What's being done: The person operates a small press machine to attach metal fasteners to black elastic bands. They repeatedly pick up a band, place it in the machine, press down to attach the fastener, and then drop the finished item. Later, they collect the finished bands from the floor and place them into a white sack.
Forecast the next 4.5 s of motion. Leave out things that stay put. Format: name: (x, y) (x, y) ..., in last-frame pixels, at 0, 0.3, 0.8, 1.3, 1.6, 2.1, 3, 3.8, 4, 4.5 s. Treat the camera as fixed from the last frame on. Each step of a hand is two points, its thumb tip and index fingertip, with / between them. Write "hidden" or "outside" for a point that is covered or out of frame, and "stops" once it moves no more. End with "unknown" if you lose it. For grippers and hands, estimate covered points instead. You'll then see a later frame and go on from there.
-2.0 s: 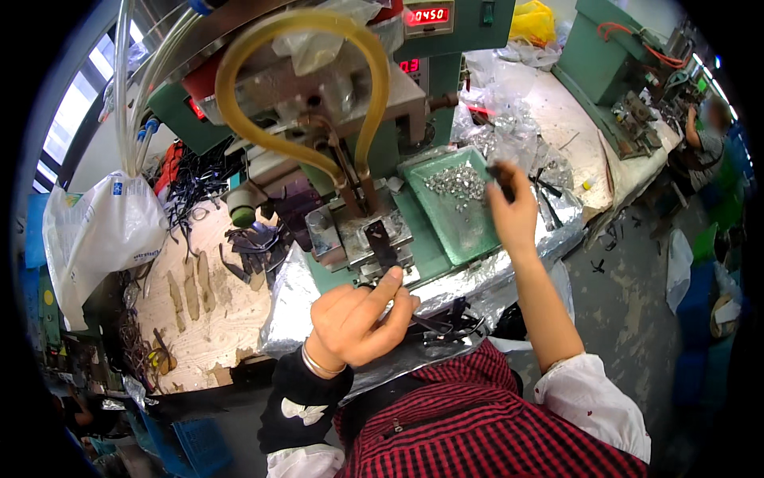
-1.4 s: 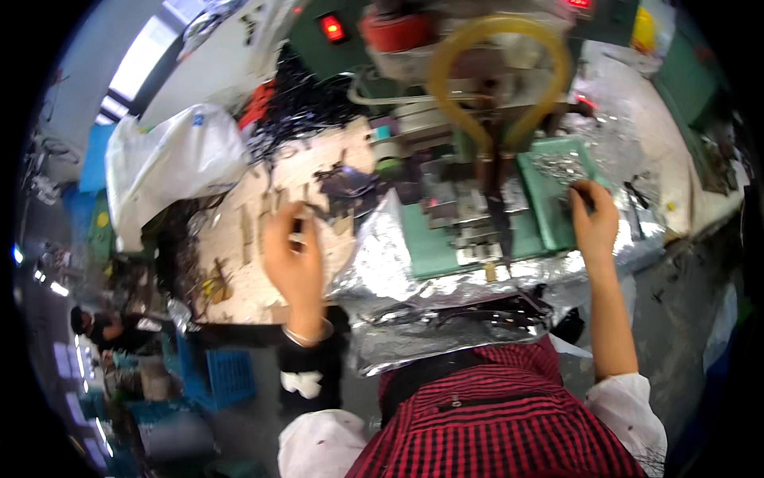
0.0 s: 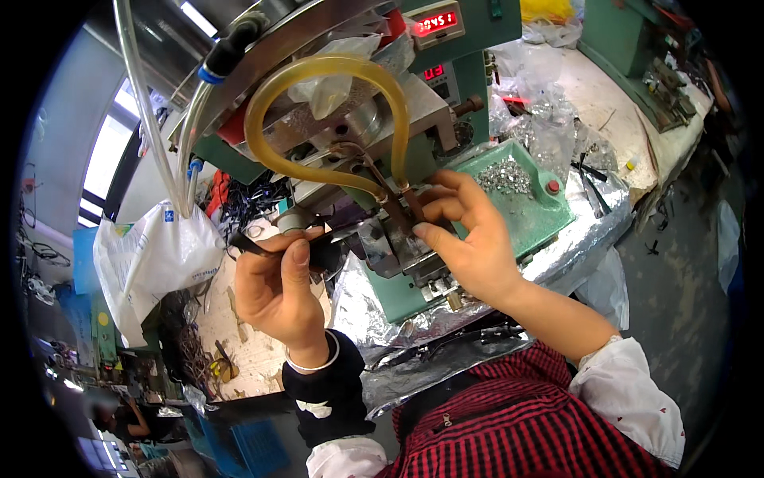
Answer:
black elastic band: (298, 243) (437, 268) (444, 266) (453, 291) (453, 291) (453, 291) hidden hidden hidden hidden
black elastic band: hidden hidden hidden hidden (304, 252) (337, 275) (442, 267) (451, 291) stops
black elastic band: hidden hidden hidden hidden hidden hidden hidden (301, 262) (310, 280) (324, 276)
left hand: (295, 243)/(293, 244) (445, 293)/(445, 291) (453, 297)/(454, 288) (306, 265)/(307, 258) (319, 272)/(321, 265) (337, 275)/(334, 270) (459, 287)/(458, 283) (317, 281)/(315, 278) (316, 285)/(312, 280) (323, 277)/(326, 277)
right hand: (426, 232)/(430, 178) (459, 227)/(453, 168) (519, 211)/(520, 207) (512, 203)/(512, 192) (566, 219)/(567, 210) (439, 218)/(444, 192) (541, 195)/(540, 176) (529, 205)/(527, 197) (566, 221)/(566, 213) (437, 222)/(445, 188)

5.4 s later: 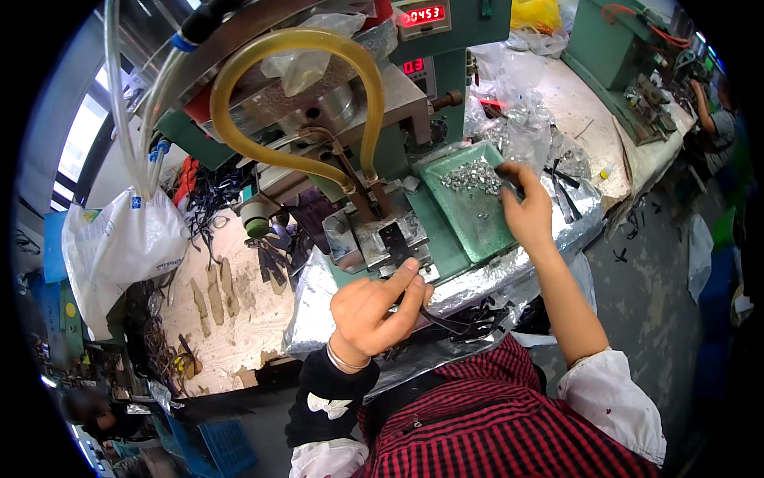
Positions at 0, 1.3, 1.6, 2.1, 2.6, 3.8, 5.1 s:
black elastic band: (406, 263) (417, 283) (417, 283) hidden hidden hidden hidden
black elastic band: hidden hidden (280, 236) (402, 281) (408, 268) (429, 286) hidden
black elastic band: hidden hidden hidden hidden hidden (257, 247) (417, 299)
left hand: (416, 284)/(420, 281) (300, 257)/(289, 258) (287, 252)/(284, 254) (392, 280)/(424, 291) (412, 260)/(433, 269) (268, 250)/(260, 257) (417, 286)/(419, 278)
right hand: (505, 192)/(498, 177) (503, 228)/(498, 219) (406, 215)/(413, 186) (425, 215)/(413, 181) (509, 200)/(499, 186) (514, 228)/(511, 218) (503, 216)/(504, 202)

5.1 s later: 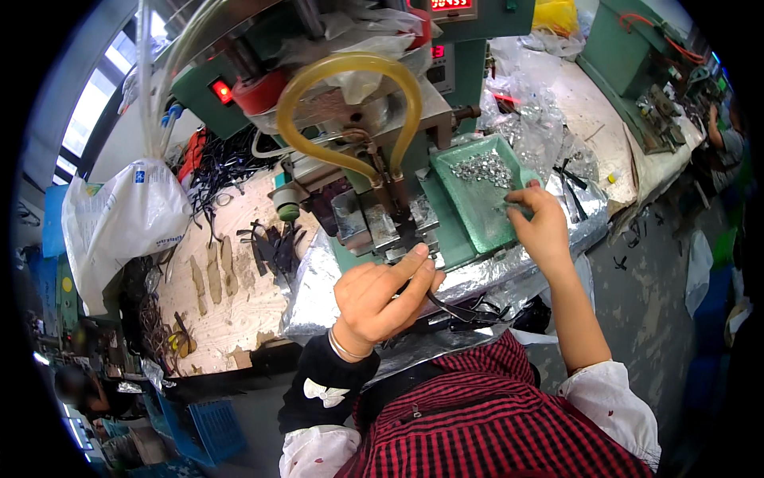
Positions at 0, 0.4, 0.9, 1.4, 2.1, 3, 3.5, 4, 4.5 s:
black elastic band: hidden hidden hidden (274, 233) (419, 257) (424, 279) (424, 279) (424, 279) hidden
black elastic band: hidden hidden hidden hidden hidden hidden (271, 241) (262, 274) (418, 251)
left hand: (424, 273)/(429, 264) (275, 297)/(274, 291) (284, 252)/(281, 252) (280, 240)/(274, 236) (432, 284)/(433, 280) (274, 248)/(270, 247) (284, 236)/(281, 228) (251, 271)/(261, 254) (432, 276)/(433, 269)
right hand: (512, 210)/(513, 197) (505, 206)/(507, 201) (546, 223)/(546, 215) (420, 200)/(428, 171) (505, 166)/(520, 126) (478, 191)/(473, 185) (505, 221)/(503, 210) (407, 206)/(419, 165) (480, 193)/(469, 184)

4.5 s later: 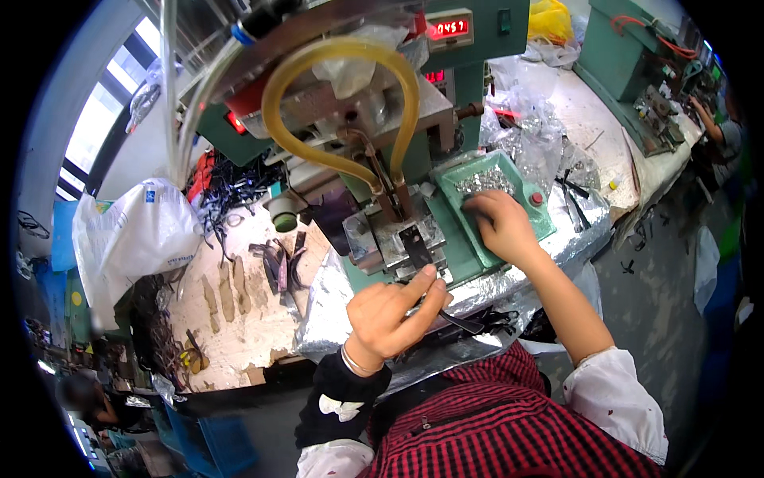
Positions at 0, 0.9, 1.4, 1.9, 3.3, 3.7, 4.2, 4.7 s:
black elastic band: (425, 268) (435, 294) (435, 294) (435, 294) hidden hidden hidden hidden
black elastic band: hidden hidden (273, 252) (302, 271) (432, 293) (432, 293) (432, 293) hidden
black elastic band: hidden hidden hidden hidden hidden (261, 252) (302, 262) (419, 273)
left hand: (439, 291)/(441, 284) (263, 290)/(260, 283) (286, 258)/(281, 258) (276, 265)/(283, 260) (279, 268)/(277, 264) (295, 259)/(290, 256) (300, 265)/(299, 257) (432, 300)/(427, 293)
right hand: (483, 208)/(472, 200) (496, 211)/(496, 203) (533, 237)/(532, 229) (422, 222)/(433, 188) (492, 197)/(493, 191) (547, 233)/(546, 224) (422, 225)/(430, 196) (428, 247)/(429, 183)

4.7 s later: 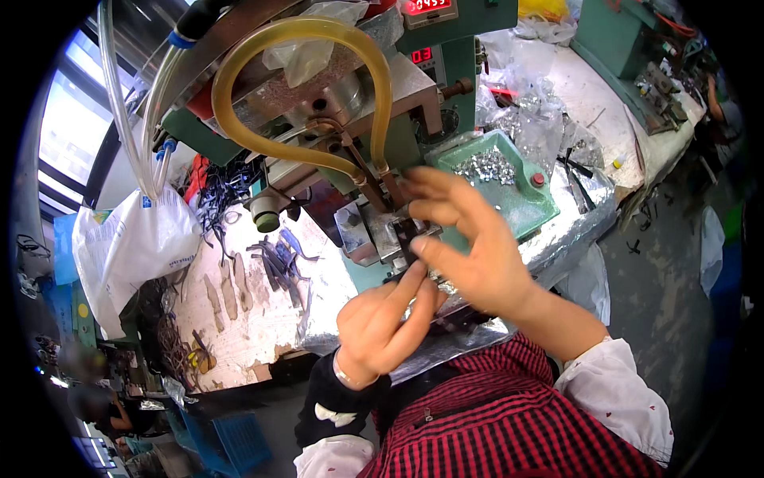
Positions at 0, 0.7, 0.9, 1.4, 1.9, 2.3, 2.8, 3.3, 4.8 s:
black elastic band: (417, 263) (431, 282) (433, 285) (433, 285) (433, 285) hidden hidden hidden hidden
black elastic band: hidden hidden hidden (271, 274) (308, 266) (399, 269) (428, 271) (450, 279) hidden
left hand: (432, 290)/(427, 283) (422, 319)/(422, 306) (270, 299)/(265, 293) (289, 280)/(282, 284) (305, 261)/(305, 260) (410, 296)/(406, 287) (436, 278)/(437, 272) (254, 263)/(247, 255) (437, 286)/(437, 276)
right hand: (426, 234)/(426, 166) (502, 207)/(504, 200) (508, 194)/(505, 181) (549, 216)/(548, 207) (418, 208)/(426, 176) (419, 251)/(418, 178) (513, 209)/(513, 197) (521, 192)/(515, 181) (467, 190)/(461, 174)

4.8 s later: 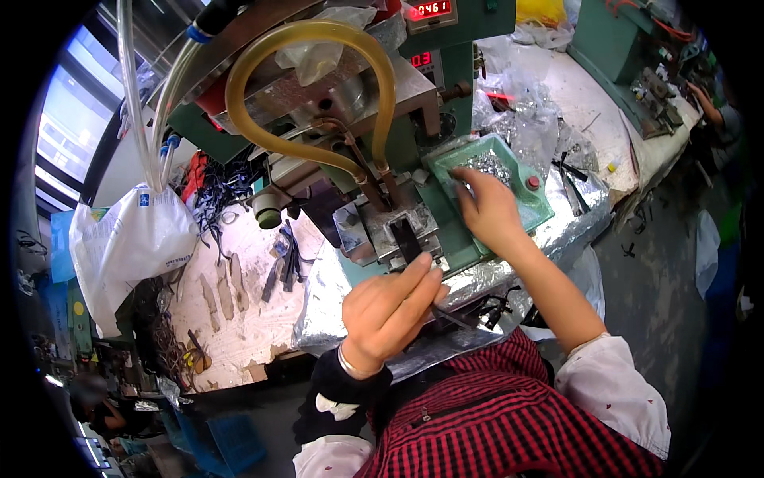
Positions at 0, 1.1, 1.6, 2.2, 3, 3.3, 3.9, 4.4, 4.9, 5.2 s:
black elastic band: (418, 263) (431, 284) (431, 284) hidden hidden hidden hidden hidden hidden hidden
black elastic band: hidden hidden (287, 251) (298, 278) (423, 270) (431, 285) (431, 285) (431, 285) hidden hidden
black elastic band: hidden hidden hidden hidden hidden hidden (260, 253) (299, 261) (420, 262) (429, 281)
left hand: (432, 286)/(431, 276) (265, 253)/(259, 248) (293, 241)/(287, 239) (288, 290)/(282, 282) (425, 293)/(430, 280) (262, 268)/(257, 261) (272, 258)/(273, 256) (293, 266)/(293, 260) (433, 285)/(438, 279) (426, 275)/(433, 268)
right hand: (461, 192)/(456, 177) (490, 200)/(488, 192) (504, 221)/(503, 211) (404, 223)/(421, 163) (491, 199)/(491, 194) (501, 190)/(501, 183) (515, 214)/(511, 204) (410, 212)/(421, 173) (500, 164)/(502, 123) (507, 195)/(505, 183)

